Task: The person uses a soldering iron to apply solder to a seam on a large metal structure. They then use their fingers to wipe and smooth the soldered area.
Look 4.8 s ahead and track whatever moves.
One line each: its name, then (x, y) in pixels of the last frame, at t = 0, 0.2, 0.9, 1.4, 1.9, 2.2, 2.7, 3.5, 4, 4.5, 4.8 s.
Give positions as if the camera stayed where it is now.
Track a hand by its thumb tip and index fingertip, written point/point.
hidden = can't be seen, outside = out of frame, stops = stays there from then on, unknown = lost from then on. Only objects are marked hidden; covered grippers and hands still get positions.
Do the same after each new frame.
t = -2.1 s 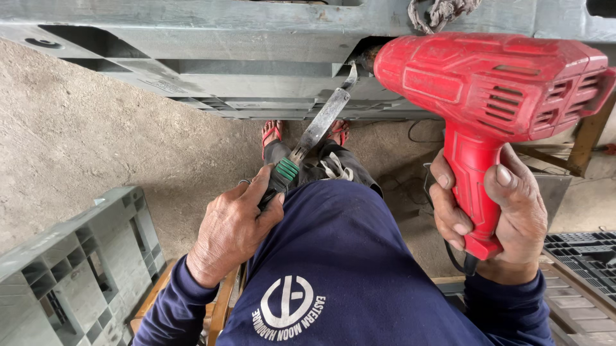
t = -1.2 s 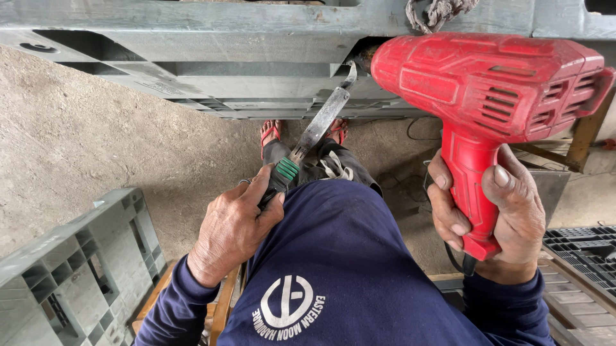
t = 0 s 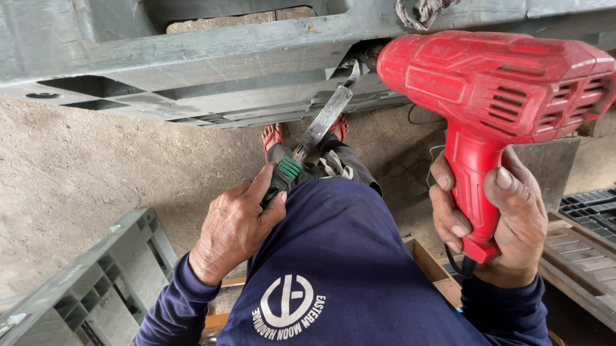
red heat gun: (488, 104) (486, 111) (481, 140) (480, 144) (475, 144) (475, 143) (478, 149) (413, 163) (407, 165) (439, 193) (535, 213)
soldering iron with green and black handle: (301, 152) (301, 152) (301, 155) (305, 154) (305, 155) (303, 154) (303, 156) hidden hidden (315, 164) (420, 176)
left hand: (285, 199)/(268, 164) (284, 198)/(269, 164) (280, 197)/(268, 163) (283, 197)/(270, 161) (281, 197)/(271, 162) (281, 197)/(269, 161) (279, 198)/(269, 162) (276, 220)/(279, 199) (284, 219)/(288, 186) (305, 203)/(298, 178) (406, 206)/(399, 193)
right hand: (508, 174)/(464, 128) (501, 184)/(459, 133) (485, 210)/(450, 159) (481, 213)/(452, 160) (477, 211)/(447, 159) (480, 209)/(447, 157) (476, 218)/(446, 168) (334, 243)/(363, 176) (341, 242)/(360, 179) (365, 256)/(395, 213) (453, 233)/(461, 212)

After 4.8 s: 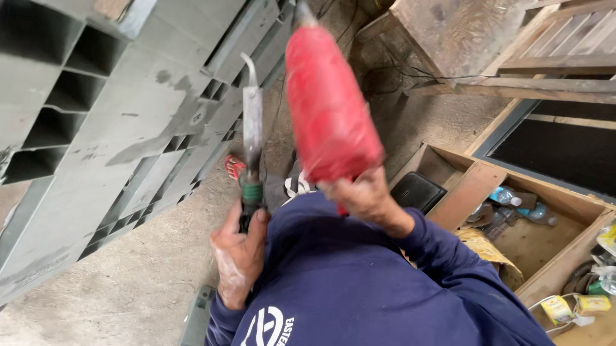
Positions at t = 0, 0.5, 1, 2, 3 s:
red heat gun: (329, 111) outside outside outside outside
soldering iron with green and black handle: (252, 171) outside outside outside outside
left hand: (261, 210)/(257, 197) (379, 6)/outside outside outside (407, 42)/outside
right hand: (338, 168)/(340, 133) outside (458, 10)/outside outside (387, 18)/(370, 2)

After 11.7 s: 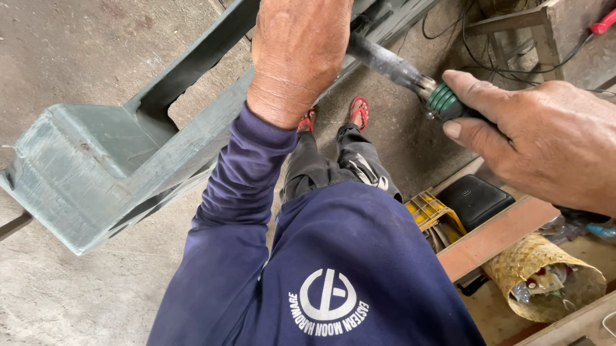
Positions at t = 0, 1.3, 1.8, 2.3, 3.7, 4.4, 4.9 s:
soldering iron with green and black handle: (428, 90) (438, 78) (465, 94) (458, 91) (432, 76) (462, 102) (448, 88)
left hand: (335, 9)/outside (331, 8)/outside outside outside (345, 81)/(317, 89) (350, 87)/(311, 70) (361, 89)/(301, 65)
right hand: (453, 132)/(461, 81) (459, 125)/(471, 68) (477, 146)/(485, 85) (494, 136)/(482, 69) (475, 123)/(463, 58) (500, 141)/(491, 80) (483, 119)/(468, 65)

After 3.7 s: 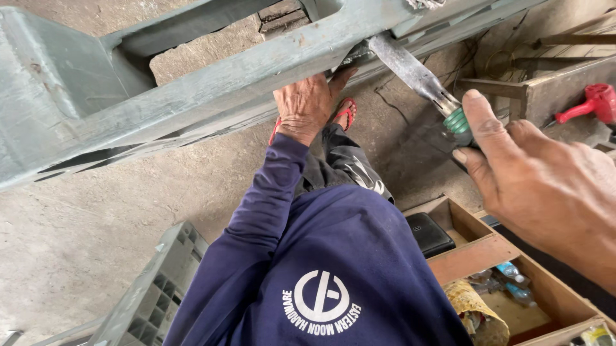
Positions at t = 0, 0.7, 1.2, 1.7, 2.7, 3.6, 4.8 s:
soldering iron with green and black handle: (448, 107) (458, 142) (457, 123) (462, 123) (467, 126) (465, 117) (400, 172)
left hand: (356, 74)/(323, 69) (355, 83)/(326, 46) (364, 90)/(320, 36) (367, 87)/(326, 44) (358, 78)/(335, 69) (368, 79)/(333, 56) (390, 209)/(427, 194)
right hand: (465, 165)/(478, 104) (476, 189)/(489, 133) (475, 163)/(481, 111) (484, 163)/(488, 112) (491, 176)/(493, 117) (480, 166)/(496, 112) (438, 243)/(426, 202)

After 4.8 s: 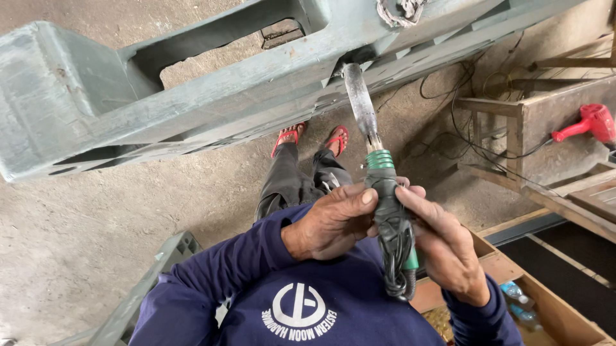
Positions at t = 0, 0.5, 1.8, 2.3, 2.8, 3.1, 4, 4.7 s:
soldering iron with green and black handle: (378, 161) (393, 159) (398, 142) (407, 137) (395, 149) (409, 139) (387, 164) (396, 156)
left hand: (368, 193)/(403, 183) (359, 181)/(369, 161) (346, 93)/(318, 73) (338, 90)/(321, 73) (345, 92)/(328, 86) (350, 87)/(321, 91) (330, 76)/(318, 70) (350, 71)/(320, 66)
right hand: (414, 227)/(403, 190) (382, 222)/(402, 199) (386, 197)/(409, 183) (403, 188)/(427, 174) (397, 205)/(415, 187) (406, 197)/(424, 182) (384, 216)/(400, 205) (390, 210)/(405, 200)

